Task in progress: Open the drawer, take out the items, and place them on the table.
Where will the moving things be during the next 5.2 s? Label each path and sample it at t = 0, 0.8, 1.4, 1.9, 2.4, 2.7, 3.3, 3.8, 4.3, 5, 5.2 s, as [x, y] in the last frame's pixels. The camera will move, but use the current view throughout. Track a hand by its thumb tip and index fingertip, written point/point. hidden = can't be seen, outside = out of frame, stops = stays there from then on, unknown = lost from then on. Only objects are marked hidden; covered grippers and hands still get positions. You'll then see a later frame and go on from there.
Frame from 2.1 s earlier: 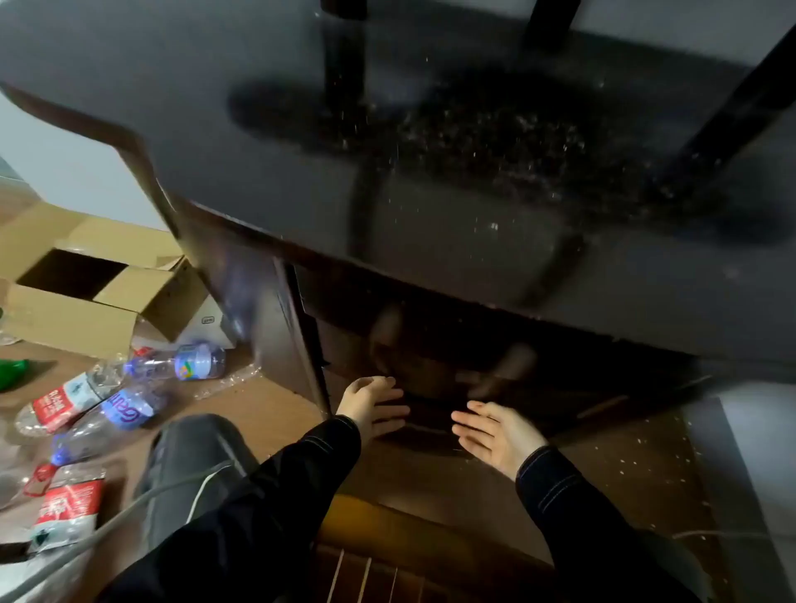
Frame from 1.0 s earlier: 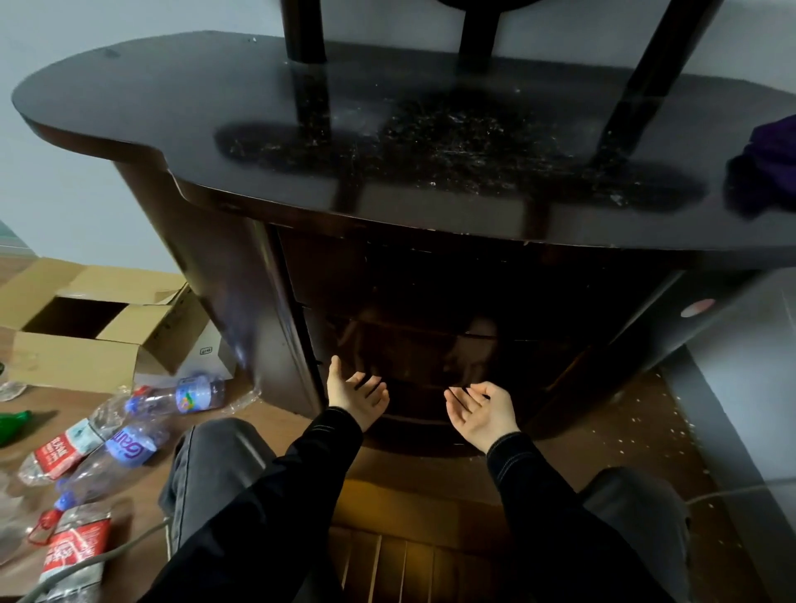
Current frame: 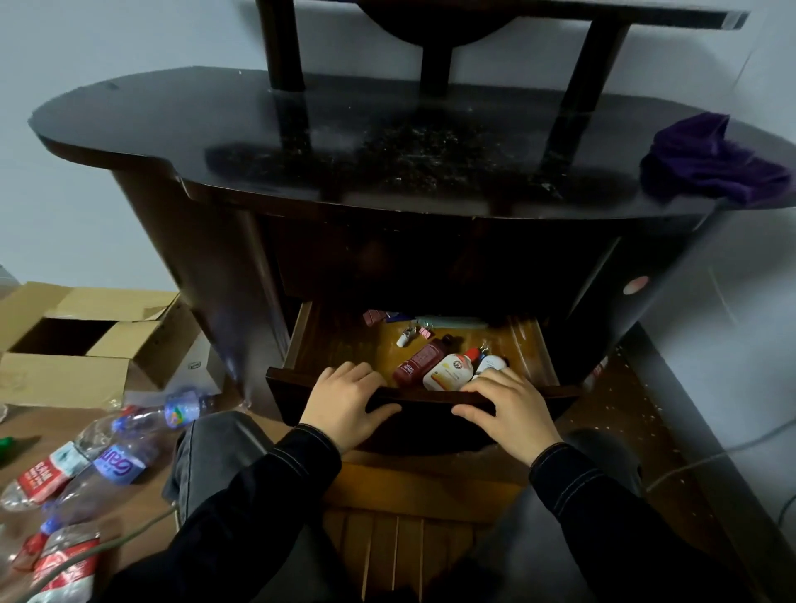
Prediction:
wooden drawer: [420, 367] [416, 426] [417, 418] stops
dark red spray bottle: [420, 363] [420, 363] [420, 363] [415, 413] [411, 373] [413, 381] [426, 351] [358, 57] [350, 81] [349, 73] [352, 70]
white lotion bottle with red cap: [450, 372] [450, 372] [450, 372] [450, 372] [460, 450] [456, 454] [467, 370] [444, 130] [406, 129] [389, 113] [389, 115]
left hand: [398, 404]/[382, 388] [399, 536]/[370, 509] [444, 425]/[429, 396] [431, 420]/[416, 403] [438, 369]/[427, 368] [439, 377]/[428, 375] [454, 351]/[447, 329] [390, 37]/[371, 37] [370, 107]/[346, 88] [361, 97]/[340, 66] [361, 101]/[339, 72]
right hand: [453, 404]/[462, 391] [463, 537]/[469, 511] [449, 395]/[458, 410] [461, 371]/[463, 384] [486, 430]/[469, 423] [486, 444]/[473, 428] [467, 338]/[459, 322] [458, 67]/[452, 94] [400, 125]/[406, 101] [372, 131]/[394, 98] [391, 136]/[393, 97]

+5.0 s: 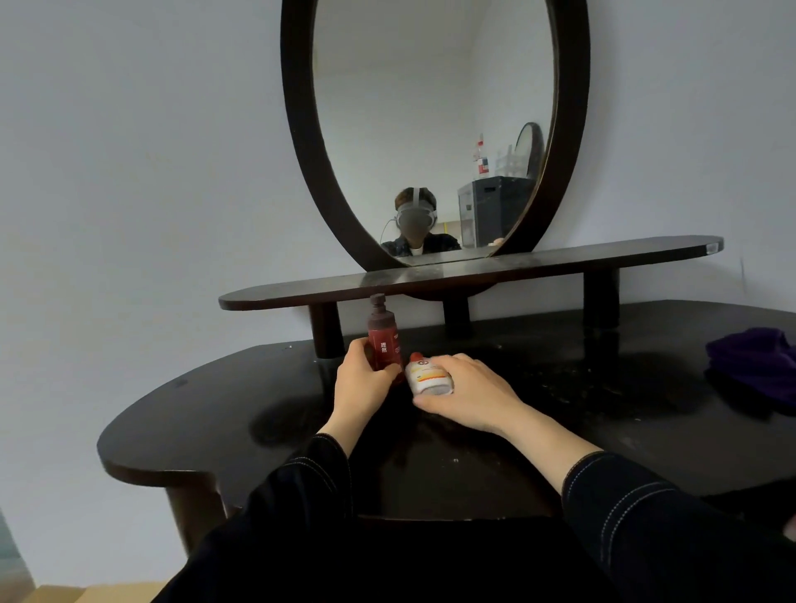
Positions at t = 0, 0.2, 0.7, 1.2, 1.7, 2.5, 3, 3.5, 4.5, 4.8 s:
left hand: [397, 363]/[376, 340] [398, 366]/[375, 344] [388, 410]/[393, 413] outside outside outside outside outside outside outside
right hand: [413, 396]/[429, 358] [432, 396]/[428, 357] [472, 419]/[464, 416] outside outside outside outside outside outside outside

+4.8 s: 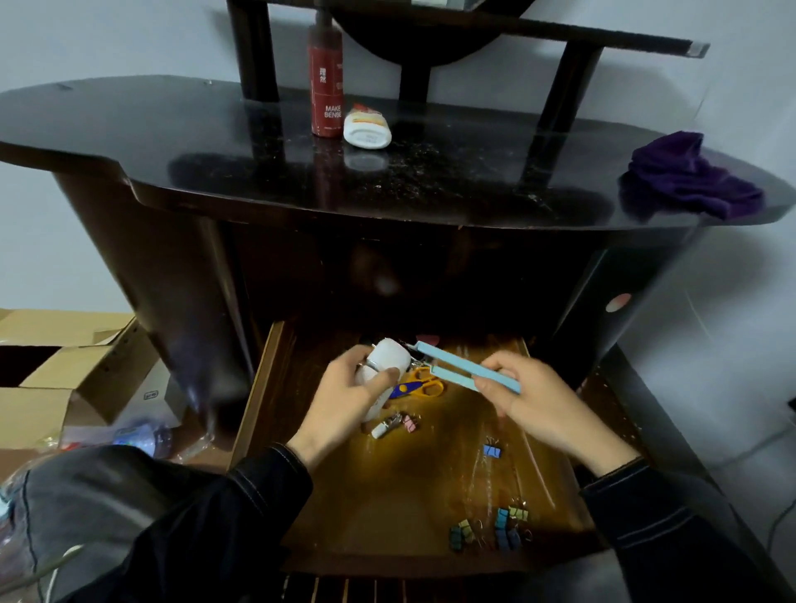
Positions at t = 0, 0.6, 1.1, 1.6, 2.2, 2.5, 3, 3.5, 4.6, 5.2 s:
white oval bottle: [381, 373] [410, 127] [418, 165] [416, 145] [403, 131] stops
light blue plastic sticks: [468, 369] [492, 123] [453, 137] [455, 152] [426, 129] [428, 141] [430, 149] stops
blue scissors with orange handles: [414, 385] [414, 385] [414, 385] [414, 385] [414, 385] [414, 385] [414, 385] [414, 385] [405, 384] [336, 387]
left hand: [396, 369]/[387, 362] [427, 126]/[411, 85] [445, 171]/[433, 149] [432, 142]/[420, 118] [365, 140]/[378, 119] [365, 137]/[379, 128] [395, 248]/[418, 225] [365, 404]/[369, 413] [388, 398]/[387, 408] [336, 352]/[347, 369]
right hand: [477, 382]/[473, 379] [499, 148]/[496, 157] [451, 155]/[458, 144] [434, 169]/[439, 128] [395, 157]/[405, 122] [408, 140]/[420, 114] [463, 243]/[461, 204] [448, 404]/[441, 396] [402, 395]/[406, 384] [396, 412]/[388, 391]

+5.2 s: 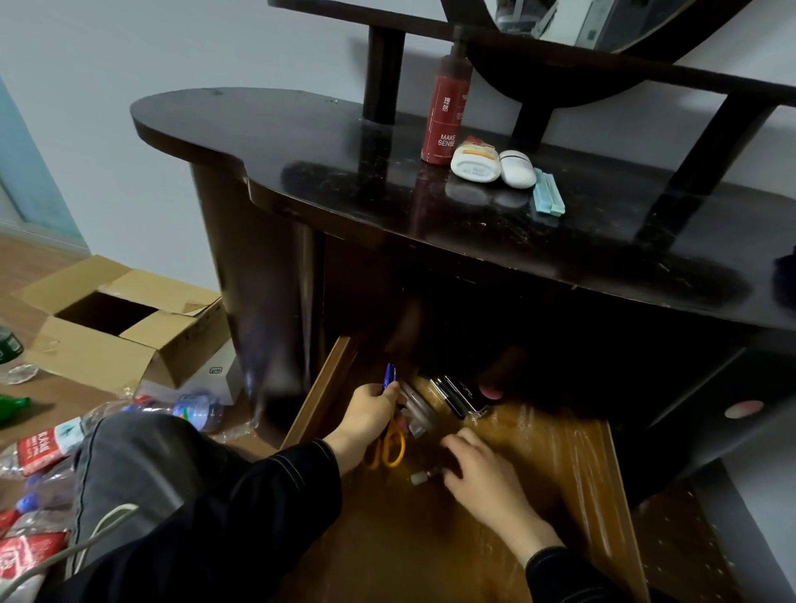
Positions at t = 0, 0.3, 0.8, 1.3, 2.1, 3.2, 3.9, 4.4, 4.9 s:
blue scissors with orange handles: [389, 423] [390, 427] [412, 445] [487, 228] [534, 149] [577, 200] stops
small clear bottle with white cap: [425, 475] [424, 473] [513, 438] [587, 212] [470, 195] stops
left hand: [394, 381]/[402, 402] [403, 398]/[403, 403] [452, 421]/[440, 435] [538, 159]/[528, 195] [536, 98]/[520, 92] [504, 190]/[502, 186] [442, 345]/[466, 310] [406, 437]/[405, 447] [404, 435]/[402, 444]
right hand: [442, 463]/[438, 436] [434, 474]/[429, 458] [491, 443]/[501, 446] [585, 199]/[588, 231] [612, 147]/[577, 181] [579, 195]/[592, 199] [613, 340]/[640, 291] [471, 419]/[473, 396] [444, 408]/[451, 411]

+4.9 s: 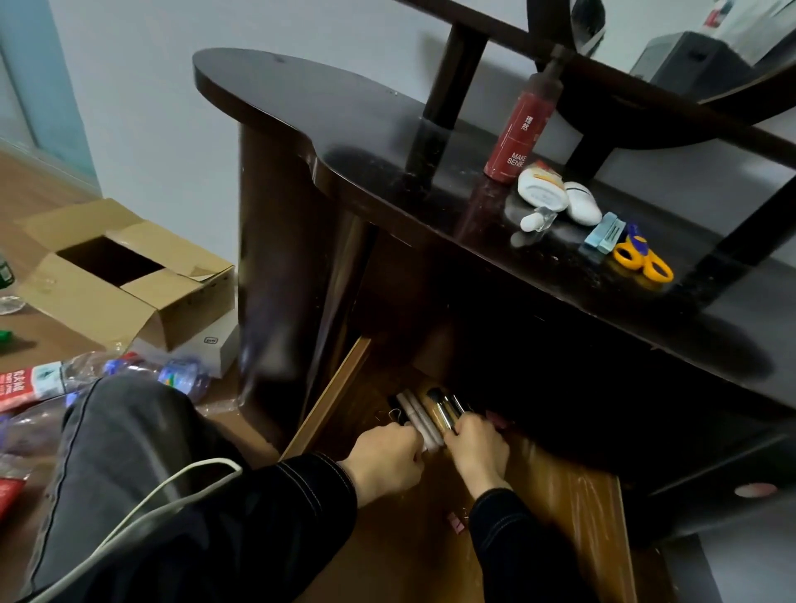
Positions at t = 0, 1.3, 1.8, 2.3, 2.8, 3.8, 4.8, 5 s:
black marker pen: [398, 414] [372, 397] [378, 410] [454, 413] [609, 236] hidden [550, 240] [550, 240]
pair of pale pink tubes: [419, 420] [412, 409] [424, 417] [565, 492] [726, 281] [665, 260] stops
small translucent tube: hidden [413, 443] [413, 443] hidden hidden hidden [416, 443] [432, 430]
left hand: [410, 453]/[406, 461] [378, 396]/[386, 397] [387, 406]/[395, 408] [474, 413]/[471, 428] [600, 229]/[618, 217] [601, 215]/[594, 210] [416, 442]/[426, 431] [412, 437]/[422, 429]
right hand: [449, 429]/[456, 434] [429, 410]/[424, 404] [439, 429]/[431, 429] [533, 482]/[552, 484] [723, 256]/[712, 289] [731, 264]/[723, 254] [483, 483]/[471, 484] [485, 483]/[469, 481]

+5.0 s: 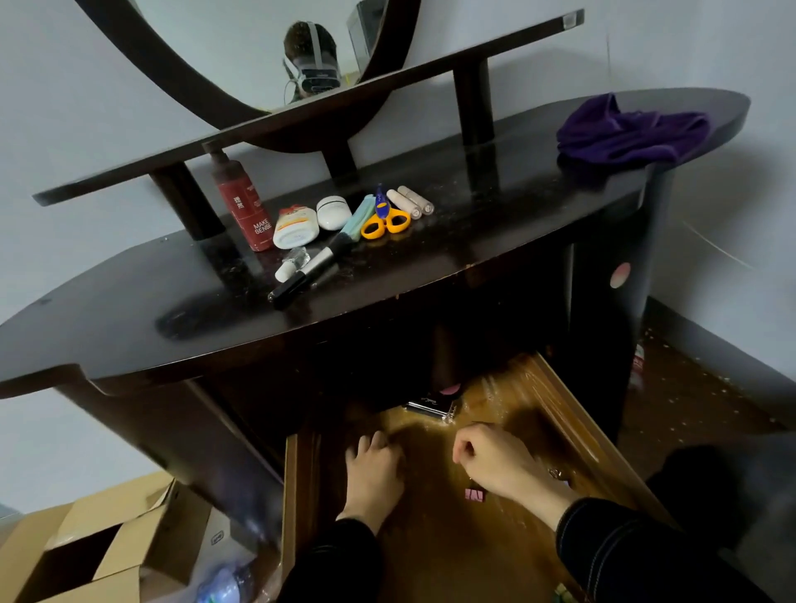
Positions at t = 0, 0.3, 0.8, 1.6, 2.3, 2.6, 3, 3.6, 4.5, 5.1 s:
small translucent tube: [402, 446] [398, 415] [413, 432] [386, 396] [371, 240] [373, 242] [371, 243] [335, 246] [321, 247] [313, 248]
black and chrome stapler: [432, 405] [432, 405] [426, 412] [491, 418] [485, 162] [467, 166] [441, 185] [436, 193] stops
left hand: [397, 465]/[402, 450] [397, 417]/[402, 418] [421, 434]/[418, 435] [382, 422]/[390, 362] [356, 243]/[367, 240] [359, 243]/[361, 239] [357, 243]/[358, 238] [314, 248]/[298, 231] [298, 247]/[288, 234] [398, 486]/[403, 480]
right hand: [465, 448]/[453, 458] [463, 433]/[456, 414] [456, 417]/[440, 403] [490, 391]/[485, 423] [493, 141]/[481, 164] [451, 163]/[466, 173] [433, 188]/[448, 164] [408, 209]/[418, 172] [426, 210]/[432, 173] [501, 448]/[489, 438]

